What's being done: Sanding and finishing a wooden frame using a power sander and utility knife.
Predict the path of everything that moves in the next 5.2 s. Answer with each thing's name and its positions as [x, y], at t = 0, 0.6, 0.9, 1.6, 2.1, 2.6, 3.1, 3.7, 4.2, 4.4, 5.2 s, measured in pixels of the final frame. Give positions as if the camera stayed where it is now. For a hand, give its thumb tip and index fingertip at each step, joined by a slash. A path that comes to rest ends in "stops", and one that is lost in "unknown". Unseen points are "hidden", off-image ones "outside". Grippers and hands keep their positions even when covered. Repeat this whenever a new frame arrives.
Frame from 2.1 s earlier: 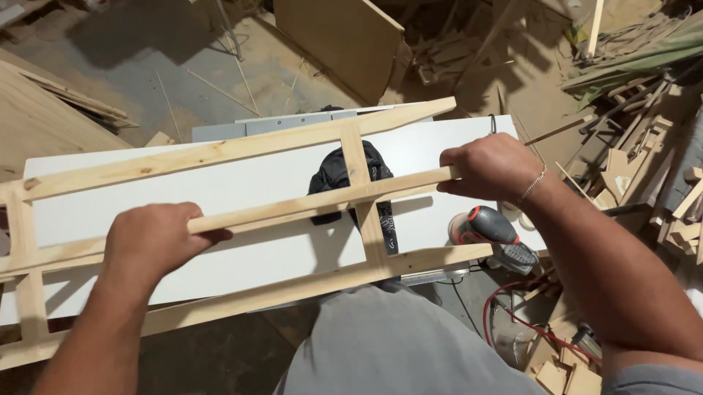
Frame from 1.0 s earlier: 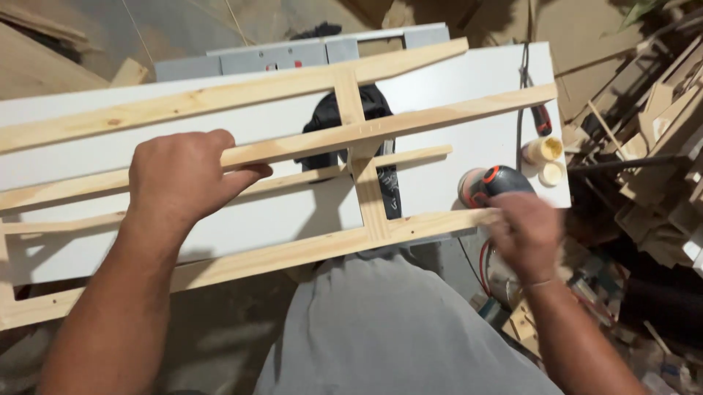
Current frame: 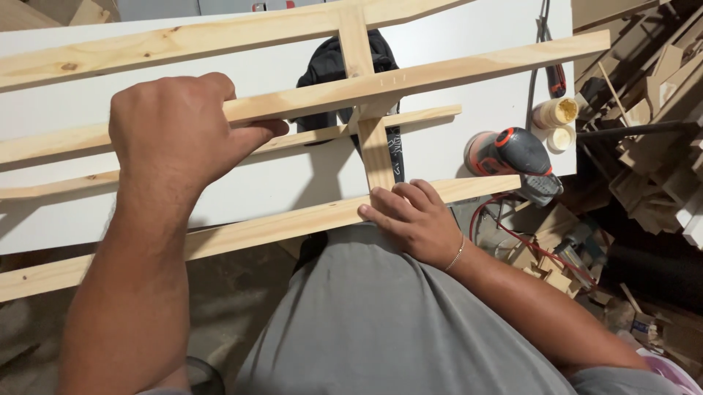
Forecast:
wooden frame: [181, 151] [196, 153] [197, 153] [189, 151] [222, 140] [191, 152] [192, 157] [175, 166] [159, 166] stops
black and orange utility knife: [554, 71] [554, 71] [554, 71] [554, 71] [554, 71] [550, 48] [632, 78] [418, 228] [403, 221] [398, 223] [392, 227]
left hand: [288, 129]/[214, 116] [287, 137]/[218, 128] [288, 136]/[217, 128] [292, 127]/[219, 121] [283, 149]/[217, 131] [281, 154]/[230, 146] [247, 189]/[247, 149] [272, 201]/[264, 168] [273, 160]/[241, 147] [275, 154]/[234, 145] [275, 158]/[235, 145]
right hand: [385, 216]/[361, 208] [409, 214]/[398, 194] [409, 216]/[409, 205] [421, 189]/[426, 176] [565, 86]/[564, 92] [545, 65]/[550, 48] [623, 102]/[650, 64] [434, 255]/[432, 223] [423, 241]/[420, 215] [418, 237]/[416, 215] [420, 251]/[413, 213]

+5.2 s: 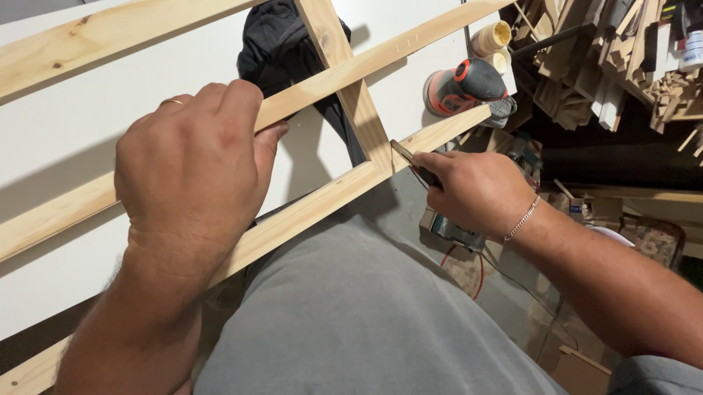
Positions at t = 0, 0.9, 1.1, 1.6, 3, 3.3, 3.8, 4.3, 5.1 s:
wooden frame: [148, 181] [152, 181] [153, 180] [144, 189] [126, 170] [126, 169] [130, 154] [173, 128] [165, 96]
black and orange utility knife: [423, 172] [426, 171] [423, 172] [415, 169] [399, 166] [397, 166] [358, 197] [412, 169] [420, 174]
left hand: [279, 138]/[239, 132] [279, 140]/[239, 135] [279, 138]/[239, 132] [281, 146]/[246, 138] [268, 119]/[218, 113] [266, 118]/[216, 110] [256, 109]/[209, 105] [232, 77]/[171, 87] [224, 55]/[150, 61]
right hand: [440, 191]/[418, 159] [441, 189]/[419, 159] [439, 191]/[417, 158] [444, 184]/[424, 168] [426, 180]/[405, 158] [422, 183]/[401, 157] [374, 223]/[351, 191] [401, 198]/[387, 165] [407, 200]/[386, 174]

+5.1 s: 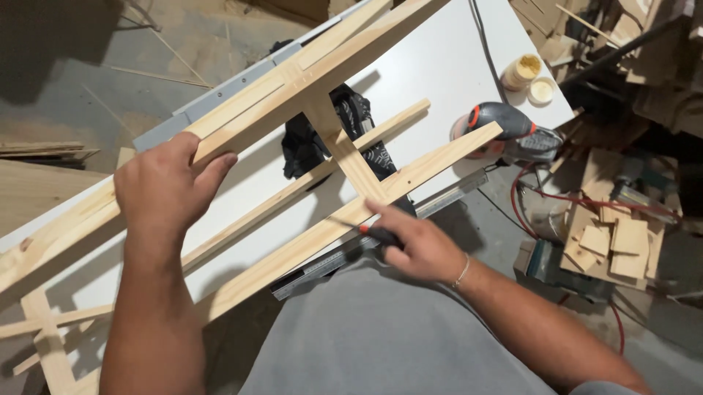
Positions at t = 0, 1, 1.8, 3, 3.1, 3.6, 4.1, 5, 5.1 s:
wooden frame: [192, 192] [201, 233] [204, 190] [172, 205] [167, 201] [164, 186] [142, 190] [132, 180] [125, 187]
black and orange utility knife: [373, 233] [507, 226] [470, 113] [472, 61] [455, 123] [389, 196] [339, 208] [362, 183] [366, 183]
left hand: [232, 156]/[183, 172] [259, 206]/[228, 209] [242, 249]/[229, 254] [198, 186]/[166, 196] [198, 170]/[157, 173] [182, 143]/[137, 140] [185, 137]/[128, 164] [180, 133]/[133, 158] [178, 142]/[139, 152]
right hand: [395, 252]/[371, 230] [507, 243]/[496, 221] [468, 131]/[458, 104] [456, 69]/[461, 33] [450, 128]/[446, 116] [397, 203]/[377, 163] [344, 214]/[316, 177] [383, 198]/[363, 180] [384, 199]/[364, 179]

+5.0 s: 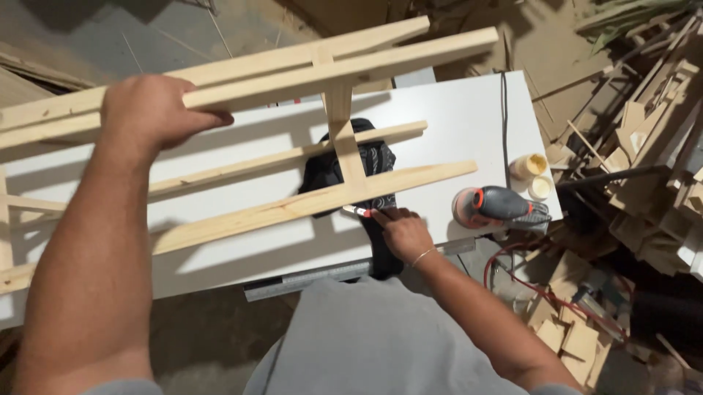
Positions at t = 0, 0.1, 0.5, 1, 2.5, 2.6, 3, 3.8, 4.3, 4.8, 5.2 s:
wooden frame: [181, 143] [172, 146] [169, 162] [158, 195] [35, 85] [101, 78] [261, 83] [382, 96] [400, 108] [379, 103] [343, 118]
black cloth: [354, 170] [354, 170] [354, 170] [354, 170] [354, 170] [354, 170] [351, 176] [319, 184] [312, 195] stops
left hand: [241, 117]/[188, 124] [237, 125]/[194, 120] [225, 145]/[200, 127] [210, 193]/[187, 186] outside outside/[48, 169] [297, 216]/[305, 213] [298, 204]/[298, 192] [239, 268]/[195, 252] [201, 197]/[164, 202] [199, 193]/[167, 195]
right hand: [385, 232]/[372, 211] [385, 235]/[373, 210] [383, 237]/[386, 218] [394, 233]/[395, 222] unknown

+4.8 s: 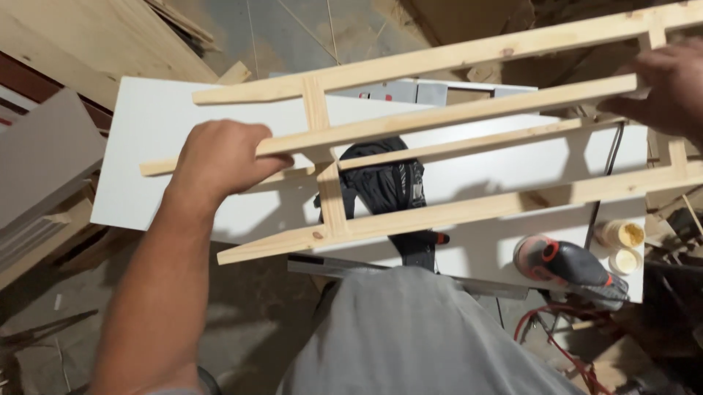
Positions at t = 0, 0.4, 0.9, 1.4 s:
wooden frame: [483, 121] [448, 128] [411, 141] [426, 148]
left hand: [291, 162]/[258, 157] [292, 159]/[263, 152] [291, 161]/[267, 156] [303, 174]/[267, 163]
right hand: [601, 110]/[623, 78] [416, 237]/[422, 225] [413, 252]/[421, 232] [416, 249]/[424, 230]

